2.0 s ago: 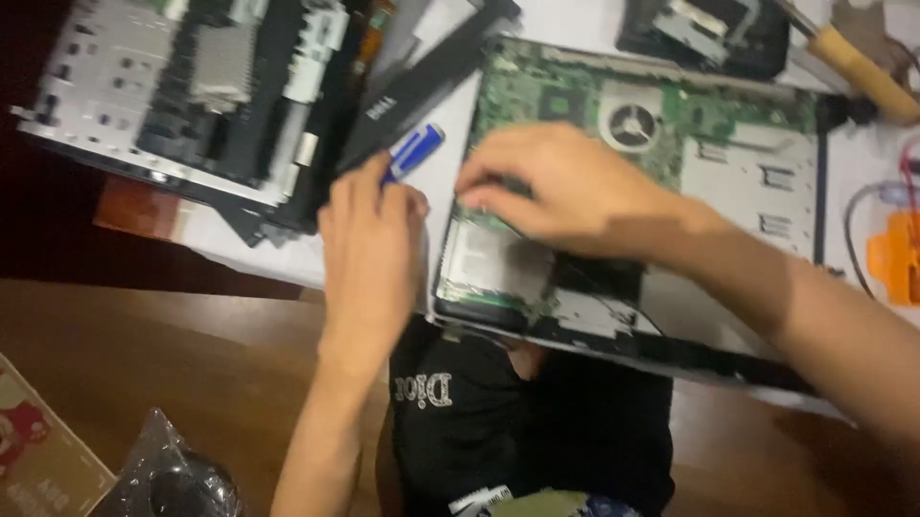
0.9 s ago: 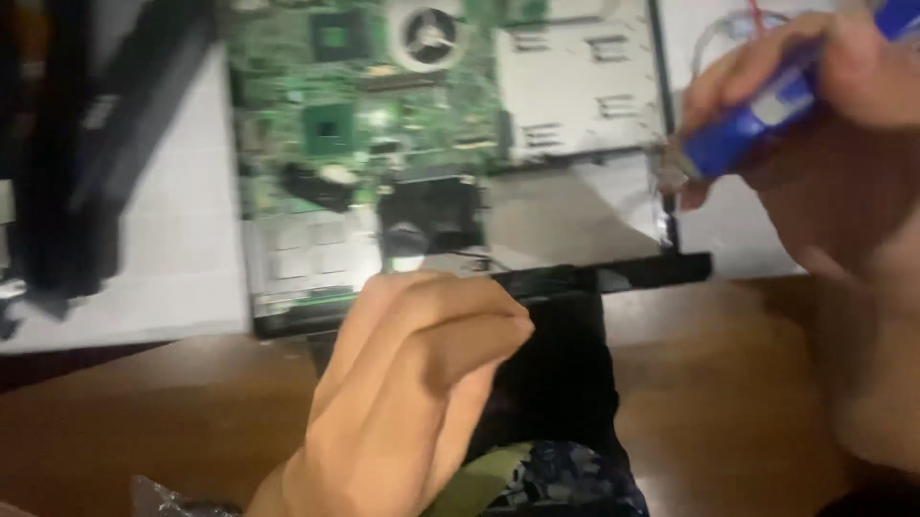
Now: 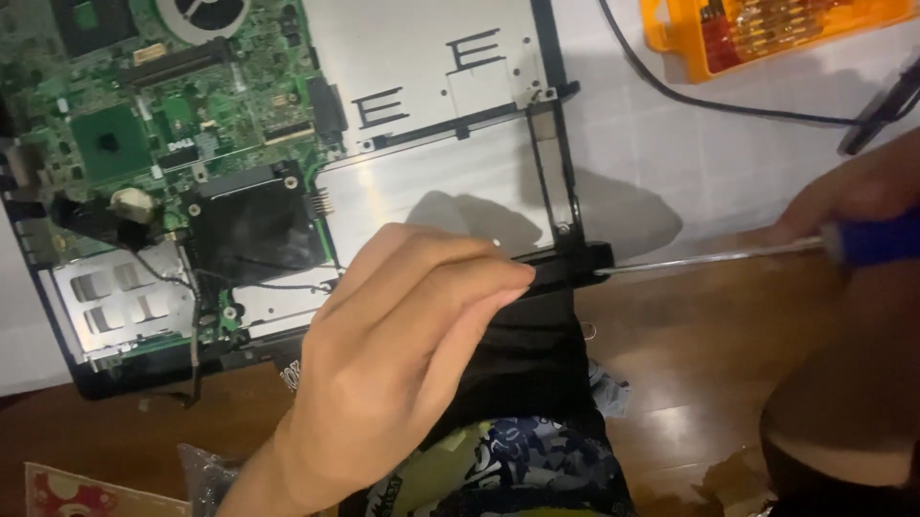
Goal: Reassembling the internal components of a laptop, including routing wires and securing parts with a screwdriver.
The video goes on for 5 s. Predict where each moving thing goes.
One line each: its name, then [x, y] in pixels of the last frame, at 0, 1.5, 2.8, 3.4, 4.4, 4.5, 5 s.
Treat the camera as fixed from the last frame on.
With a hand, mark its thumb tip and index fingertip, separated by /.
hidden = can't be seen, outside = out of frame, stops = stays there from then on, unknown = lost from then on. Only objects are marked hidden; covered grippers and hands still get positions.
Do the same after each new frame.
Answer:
blue-handled screwdriver: [848, 243] [639, 254] [562, 233] [568, 229] [582, 200] [584, 199] [596, 197]
black speaker module with cable: [101, 223] [101, 223] [101, 223] [101, 223] [199, 232] stops
long black speaker module: [553, 271] [410, 310] [454, 292] [433, 294] [469, 270] [476, 271] [488, 262]
left hand: [511, 294]/[522, 274] [389, 293]/[368, 301] [424, 290]/[415, 307] [385, 293]/[380, 293] [426, 284]/[413, 301] [432, 290]/[412, 310] [419, 301]/[417, 340]
right hand: [818, 192]/[756, 210] [594, 374]/[526, 312] [549, 282]/[480, 288] [546, 278]/[484, 282] [512, 296]/[506, 261] [513, 297]/[508, 262] [525, 273]/[525, 251]

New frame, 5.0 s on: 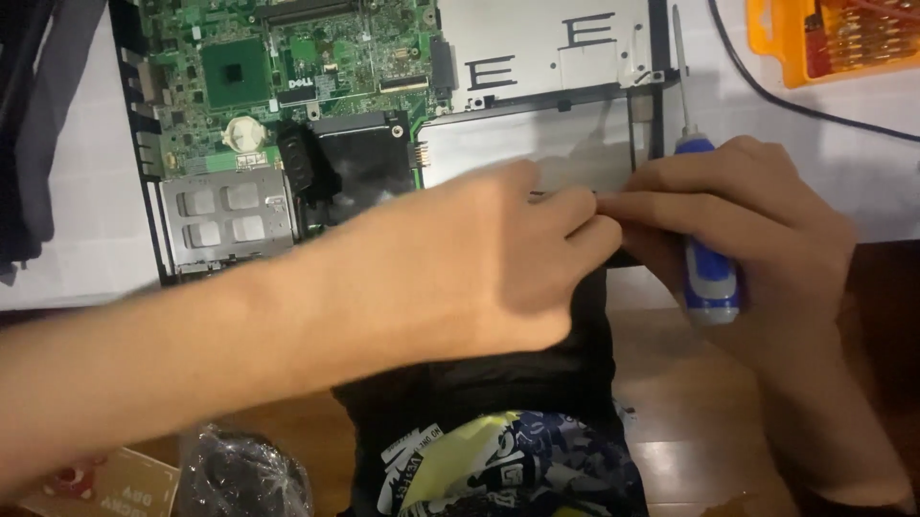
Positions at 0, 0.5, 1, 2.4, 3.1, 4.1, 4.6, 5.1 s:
blue-handled screwdriver: [696, 155] [712, 148] [651, 180] [637, 187] [645, 187] [639, 192] [646, 202] [749, 179]
black speaker module with cable: [300, 161] [305, 158] hidden [281, 100] [440, 14] stops
long black speaker module: [577, 210] [588, 204] [497, 251] [494, 254] [520, 245] [528, 246] [529, 255] [578, 248]
left hand: [495, 248]/[491, 283] [506, 246]/[519, 247] [462, 145]/[480, 156] [364, 203]/[364, 160] [477, 225]/[486, 235] [465, 231]/[496, 239] [464, 237]/[500, 229] [558, 274]/[546, 255]
right hand: [608, 227]/[614, 205] [610, 233]/[618, 209] [577, 271]/[576, 243] [580, 276]/[565, 251] [619, 258]/[573, 251] [633, 274]/[566, 257] [657, 280]/[552, 259] [739, 275]/[675, 232]

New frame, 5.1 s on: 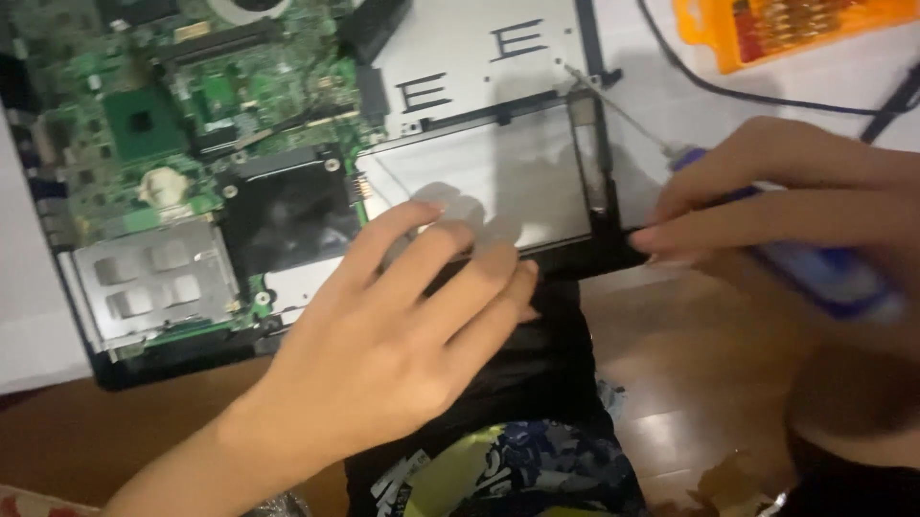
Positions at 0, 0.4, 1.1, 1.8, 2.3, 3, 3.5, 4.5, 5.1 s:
blue-handled screwdriver: [707, 172] [804, 181] [643, 209] [640, 217] [636, 222] [638, 220] [635, 212] [638, 213] [597, 219]
long black speaker module: [546, 263] [578, 251] [476, 276] [470, 285] [475, 287] [477, 286] [523, 266] [538, 266] hidden
left hand: [530, 292]/[515, 274] [547, 274]/[548, 275] [415, 239]/[407, 223] [373, 198]/[379, 202] [343, 211]/[387, 232] [377, 274]/[396, 234] [475, 303]/[493, 279] [488, 283]/[504, 279] [472, 291]/[497, 288]
right hand: [710, 269]/[641, 233] [701, 258]/[687, 197] [628, 268]/[565, 254] [666, 309]/[561, 263] [637, 276]/[559, 261] [634, 293]/[560, 259] [616, 269]/[557, 256] [606, 277]/[559, 249] [587, 286]/[574, 297]

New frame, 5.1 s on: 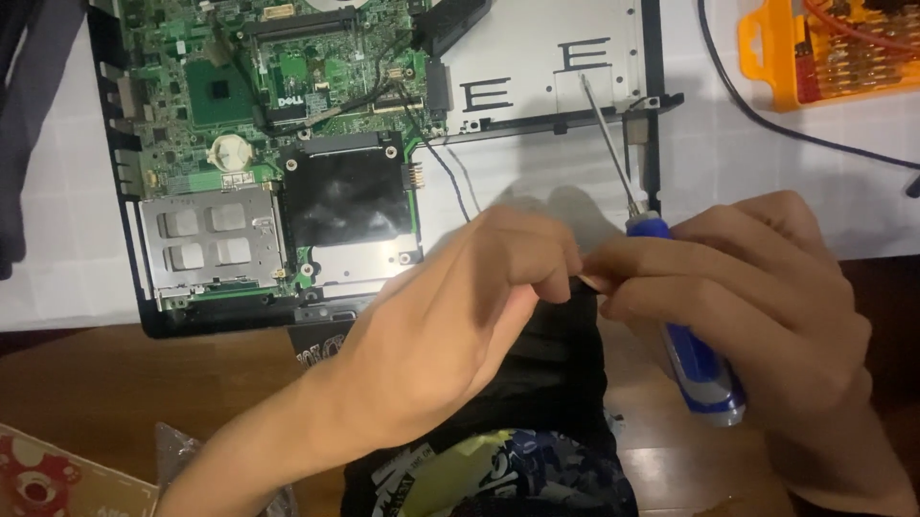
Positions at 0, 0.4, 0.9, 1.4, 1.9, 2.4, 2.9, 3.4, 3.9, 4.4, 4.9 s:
blue-handled screwdriver: [650, 236] [644, 241] [628, 241] [666, 226] [655, 239] stops
left hand: [529, 286]/[548, 288] [538, 285]/[533, 284] [537, 286]/[508, 305] [536, 281]/[535, 303] [574, 322]/[549, 333] [576, 336]/[548, 339] [578, 322]/[543, 329] [576, 313]/[539, 333] [578, 299]/[529, 325] [546, 262]/[540, 291] [595, 300]/[549, 341]
right hand: [633, 299]/[616, 309] [626, 297]/[623, 330] [606, 304]/[609, 329] [630, 309]/[602, 268] [635, 300]/[600, 282] [638, 300]/[599, 279] [642, 296]/[602, 279] [654, 305]/[605, 285] [638, 287]/[599, 286] [645, 284]/[602, 289] [642, 300]/[603, 289]

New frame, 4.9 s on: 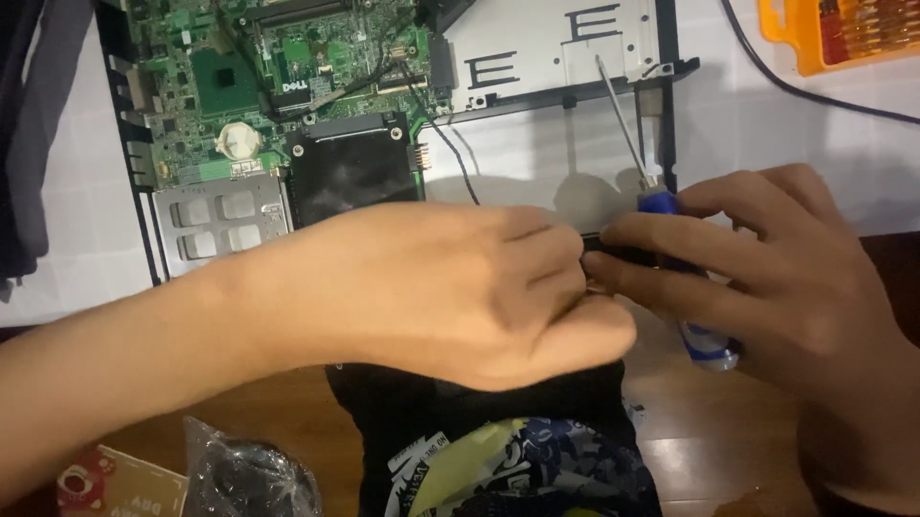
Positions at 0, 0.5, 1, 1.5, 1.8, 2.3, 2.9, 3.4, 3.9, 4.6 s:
blue-handled screwdriver: [657, 207] [657, 205] [665, 198] [671, 344] [383, 369] [456, 357] [508, 357] [526, 353] [532, 363] [658, 346]
long black speaker module: [574, 255] [571, 256] [480, 258] [512, 257] [532, 253] [549, 251] [564, 255] [568, 256] [568, 261] hidden
left hand: [594, 273]/[546, 315] [526, 260]/[527, 281] [738, 324]/[740, 337] outside [240, 476]/[101, 482] [384, 423]/[345, 291] [461, 426]/[438, 298] [474, 431]/[453, 288] [476, 441]/[465, 293] [714, 414]/[803, 238]
right hand: [647, 275]/[606, 265] [647, 266]/[602, 260] [668, 277]/[653, 249] [596, 263]/[587, 265] [573, 275]/[594, 249] [582, 266]/[593, 248] [581, 265]/[592, 250] [581, 266]/[592, 248] [584, 271]/[593, 250] [628, 282]/[669, 269]

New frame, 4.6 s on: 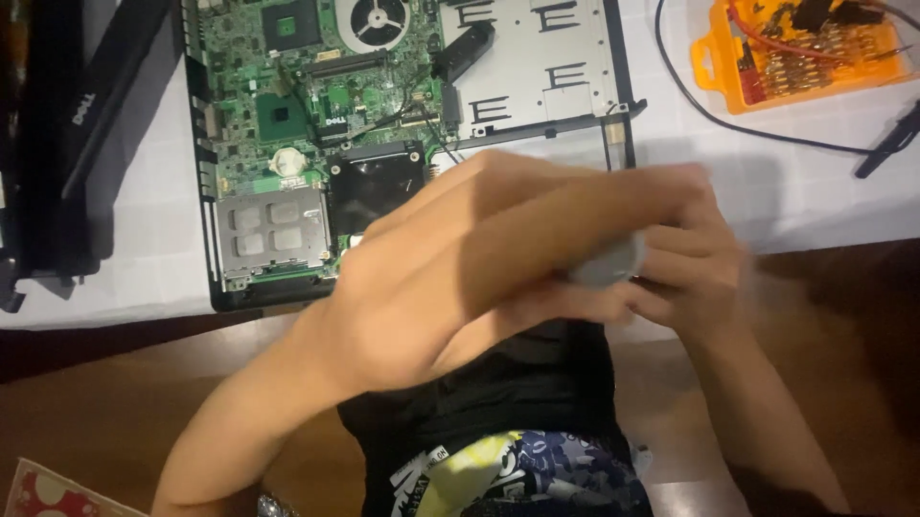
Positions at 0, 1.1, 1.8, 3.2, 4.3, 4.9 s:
blue-handled screwdriver: [597, 263] [587, 172] [576, 243] [576, 213] [565, 199] [736, 201]
left hand: [636, 308]/[669, 183] [631, 203]/[706, 136] [605, 238]/[690, 190] [639, 251]/[697, 176] [607, 184]/[674, 170] [630, 289]/[678, 307]
right hand: [604, 280]/[640, 272] [520, 237]/[585, 162] [554, 258]/[575, 155] [534, 242]/[597, 189] [531, 226]/[612, 157] [551, 245]/[577, 224]

